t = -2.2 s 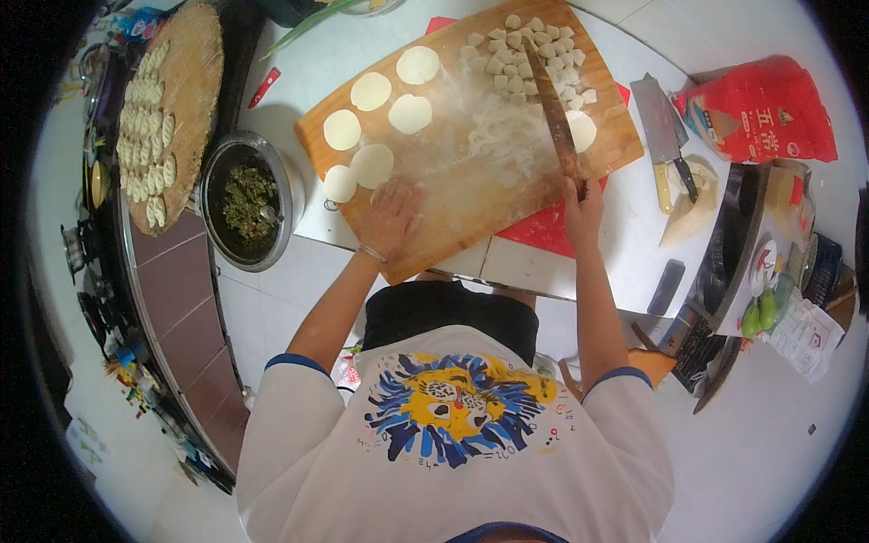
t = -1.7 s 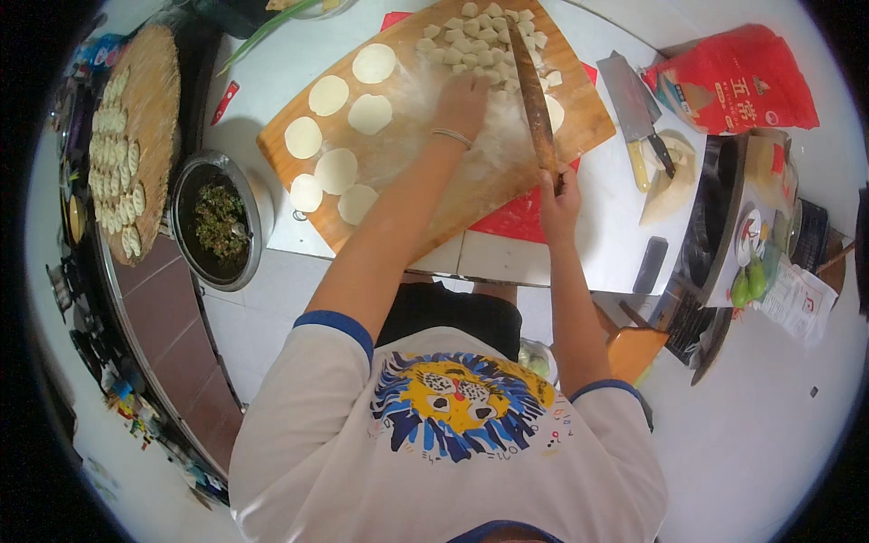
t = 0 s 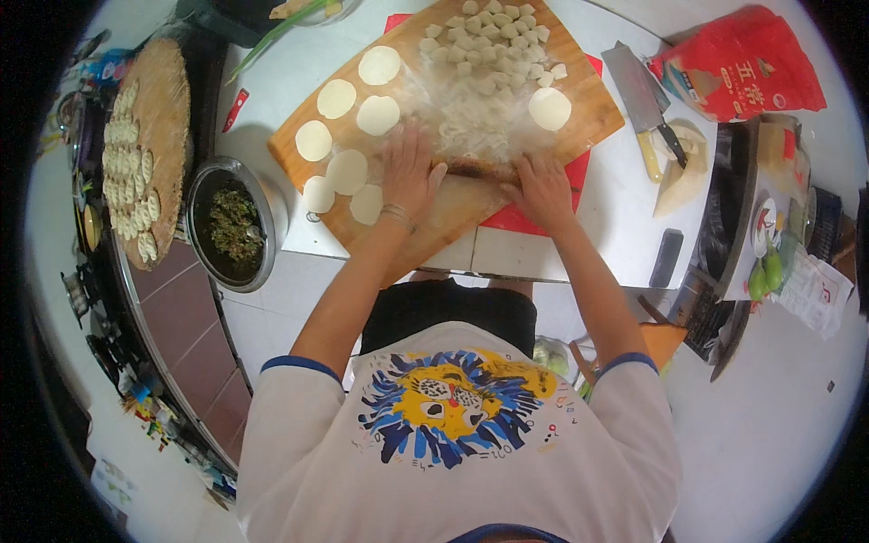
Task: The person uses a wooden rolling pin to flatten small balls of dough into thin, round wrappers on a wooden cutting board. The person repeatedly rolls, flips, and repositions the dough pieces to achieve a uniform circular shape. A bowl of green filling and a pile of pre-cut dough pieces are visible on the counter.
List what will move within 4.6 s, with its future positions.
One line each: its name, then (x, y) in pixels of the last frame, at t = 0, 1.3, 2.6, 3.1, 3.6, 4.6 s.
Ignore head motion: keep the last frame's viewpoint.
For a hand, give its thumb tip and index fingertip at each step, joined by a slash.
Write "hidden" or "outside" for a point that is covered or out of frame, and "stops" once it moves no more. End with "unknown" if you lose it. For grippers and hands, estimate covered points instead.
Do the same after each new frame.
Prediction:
wooden rolling pin: (478, 168) (511, 136) (478, 177) (477, 148) (495, 130) (492, 135)
round dough piece: hidden (489, 164) (482, 160) (493, 166) (470, 165) (470, 165)
left hand: (439, 159)/(425, 123) (477, 178)/(477, 146) (444, 180)/(432, 141) (485, 171)/(490, 153) (452, 154)/(445, 136) (457, 152)/(434, 125)
right hand: (511, 179)/(520, 151) (549, 179)/(561, 166) (519, 180)/(527, 147) (522, 178)/(534, 174) (531, 179)/(543, 172) (530, 174)/(542, 162)

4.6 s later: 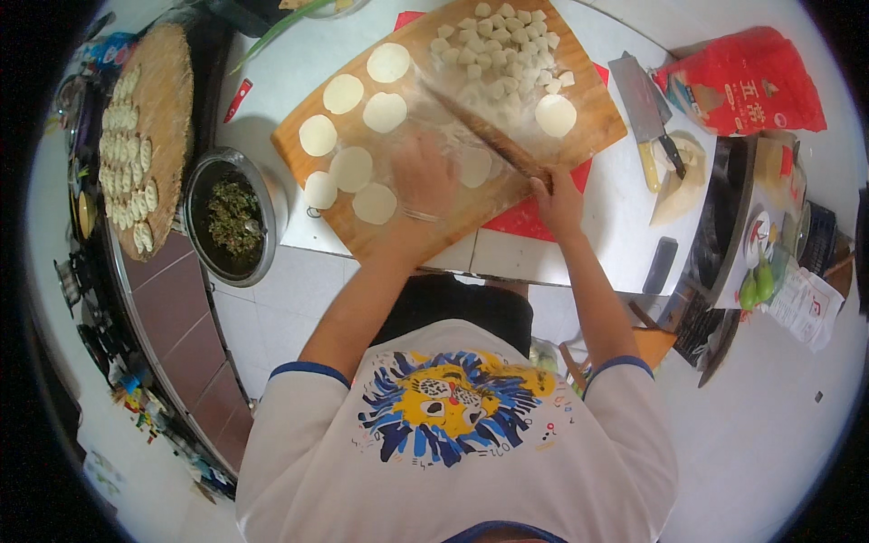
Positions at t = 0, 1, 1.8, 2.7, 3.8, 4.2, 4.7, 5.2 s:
wooden rolling pin: (494, 138) (477, 185) (525, 122) (524, 122) (520, 128) (526, 130) (536, 122) (477, 161)
left hand: (460, 154)/(437, 127) (439, 186)/(425, 148) (451, 154)/(445, 122) (473, 166)/(471, 149) (465, 176)/(467, 160) (469, 170)/(473, 154) (495, 144)/(475, 107) (441, 157)/(432, 120)
right hand: (531, 179)/(543, 167) (516, 191)/(523, 160) (554, 177)/(546, 181) (547, 179)/(539, 182) (544, 186)/(535, 188) (549, 188)/(540, 192) (558, 184)/(550, 186) (506, 163)/(516, 139)

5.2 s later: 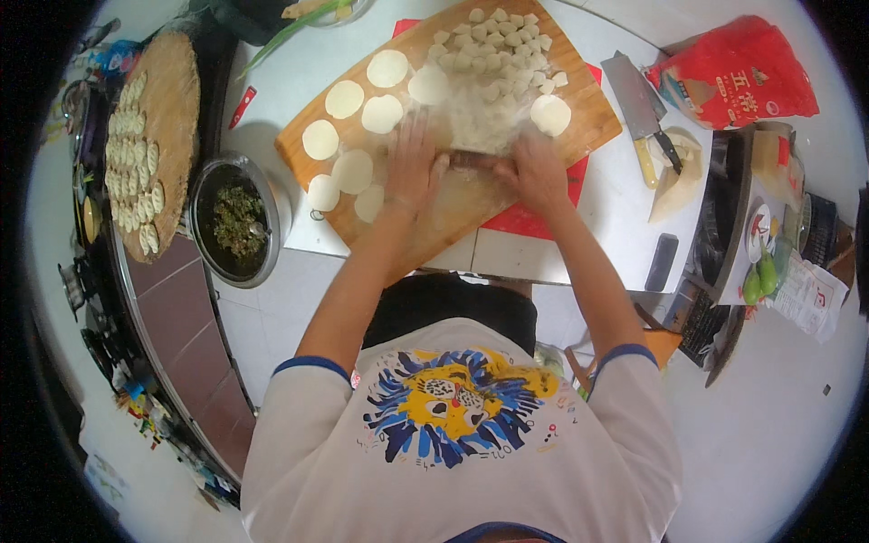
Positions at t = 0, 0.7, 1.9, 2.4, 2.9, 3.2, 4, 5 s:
wooden rolling pin: (477, 162) (473, 172) (476, 152) (478, 148) (506, 118) (512, 157) (484, 137) (481, 168)
left hand: (441, 158)/(432, 123) (442, 181)/(425, 145) (439, 156)/(412, 121) (438, 140)/(418, 102) (475, 170)/(455, 139) (453, 189)/(450, 151) (463, 153)/(425, 121) (449, 169)/(431, 131)
right hand: (505, 164)/(514, 140) (509, 182)/(514, 157) (510, 143)/(523, 108) (510, 134)/(528, 101) (533, 171)/(546, 158) (541, 182)/(547, 162) (518, 173)/(529, 157) (514, 176)/(527, 159)

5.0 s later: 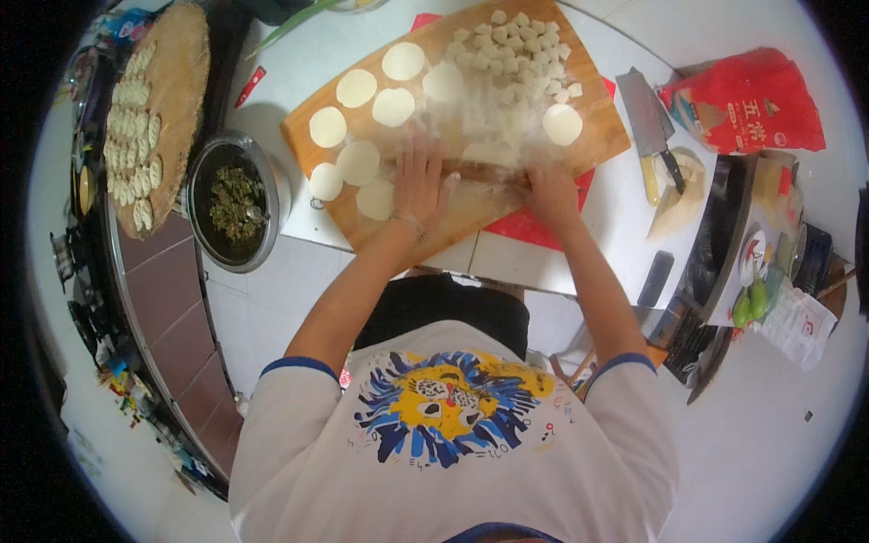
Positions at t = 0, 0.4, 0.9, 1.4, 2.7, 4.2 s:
wooden rolling pin: (486, 172) (538, 103) (568, 114) (579, 126) (581, 139) (594, 156)
round dough piece: (486, 160) (493, 171) (411, 148) stops
left hand: (454, 170)/(440, 131) (487, 189)/(504, 161) (501, 149)/(499, 114) (508, 133)/(502, 124) (486, 169)/(476, 123) (529, 27)/(522, 23)
right hand: (519, 183)/(533, 167) (557, 165)/(573, 163) (573, 183)/(584, 182) (578, 194)/(586, 194) (581, 205)/(587, 207) (593, 224)/(598, 223)

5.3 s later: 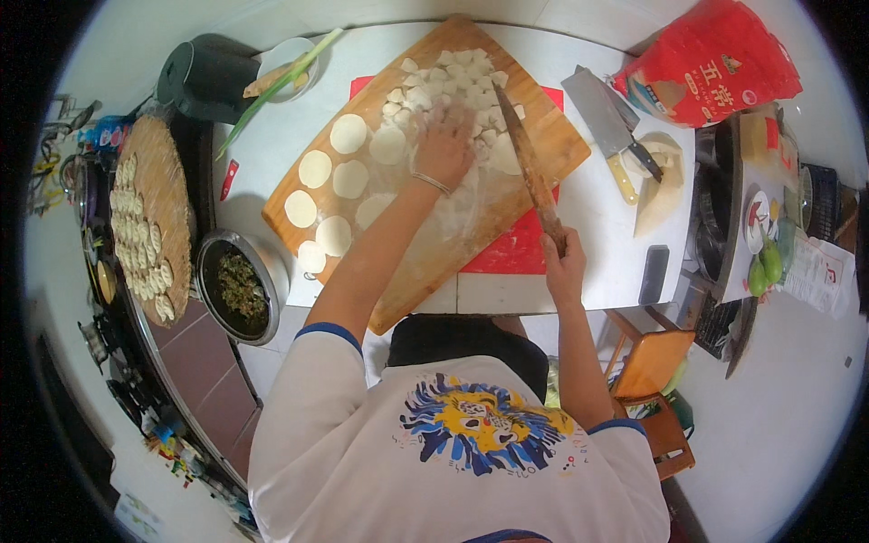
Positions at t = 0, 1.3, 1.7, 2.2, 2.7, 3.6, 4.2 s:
wooden rolling pin: (531, 168) (544, 171) (544, 179) (526, 176) (507, 182) (503, 179) (455, 222)
pile of cut dough pieces: (448, 95) (465, 86) (462, 80) stops
left hand: (466, 144)/(463, 108) (466, 127)/(467, 92) (462, 144)/(456, 113) (446, 215)/(447, 194) (453, 223)/(452, 204) (485, 200)/(470, 163) (416, 230)/(400, 198)
right hand: (544, 236)/(552, 234) (549, 242)/(556, 241) (549, 247)/(555, 246) (538, 242)/(545, 239) (526, 245)/(534, 241) (523, 241)/(531, 236) (494, 232)/(501, 213)

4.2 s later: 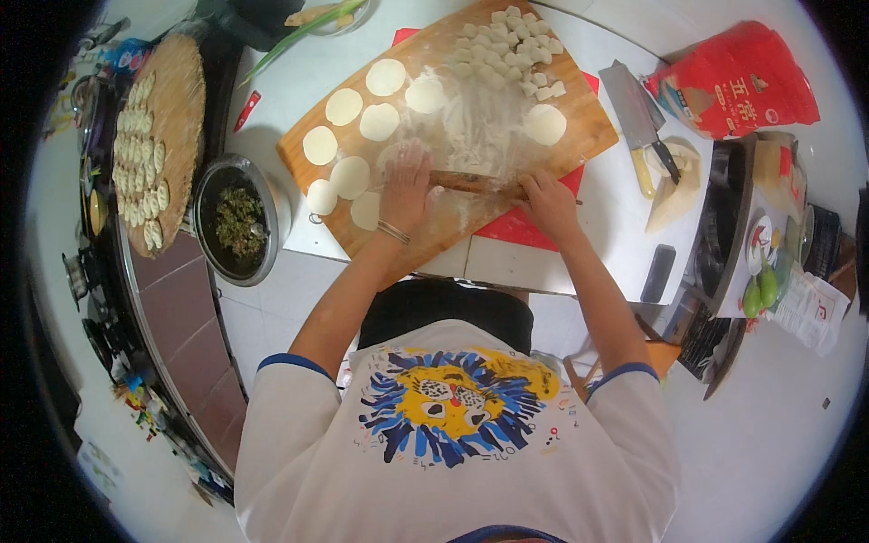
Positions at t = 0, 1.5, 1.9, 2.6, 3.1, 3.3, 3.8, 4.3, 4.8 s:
wooden rolling pin: (478, 183) (503, 170) (489, 171) (480, 157) (483, 146) (500, 127) (474, 169) (488, 159) (519, 144)
round dough piece: (468, 178) (468, 178) (468, 178) (468, 178) (493, 165) (489, 163) (481, 169) (481, 169) (494, 169)
left hand: (437, 185)/(427, 149) (454, 181)/(445, 145) (447, 177)/(429, 138) (447, 147)/(428, 108) (477, 171)/(481, 159) (474, 163)/(474, 152) (438, 192)/(434, 157) (452, 169)/(436, 128) (481, 188)/(490, 154)
right hand: (515, 201)/(525, 182) (547, 191)/(552, 175) (521, 168)/(527, 138) (512, 150)/(524, 119) (525, 176)/(533, 171) (543, 171)/(550, 172) (520, 182)/(525, 162) (528, 180)/(532, 158) (565, 184)/(575, 171)

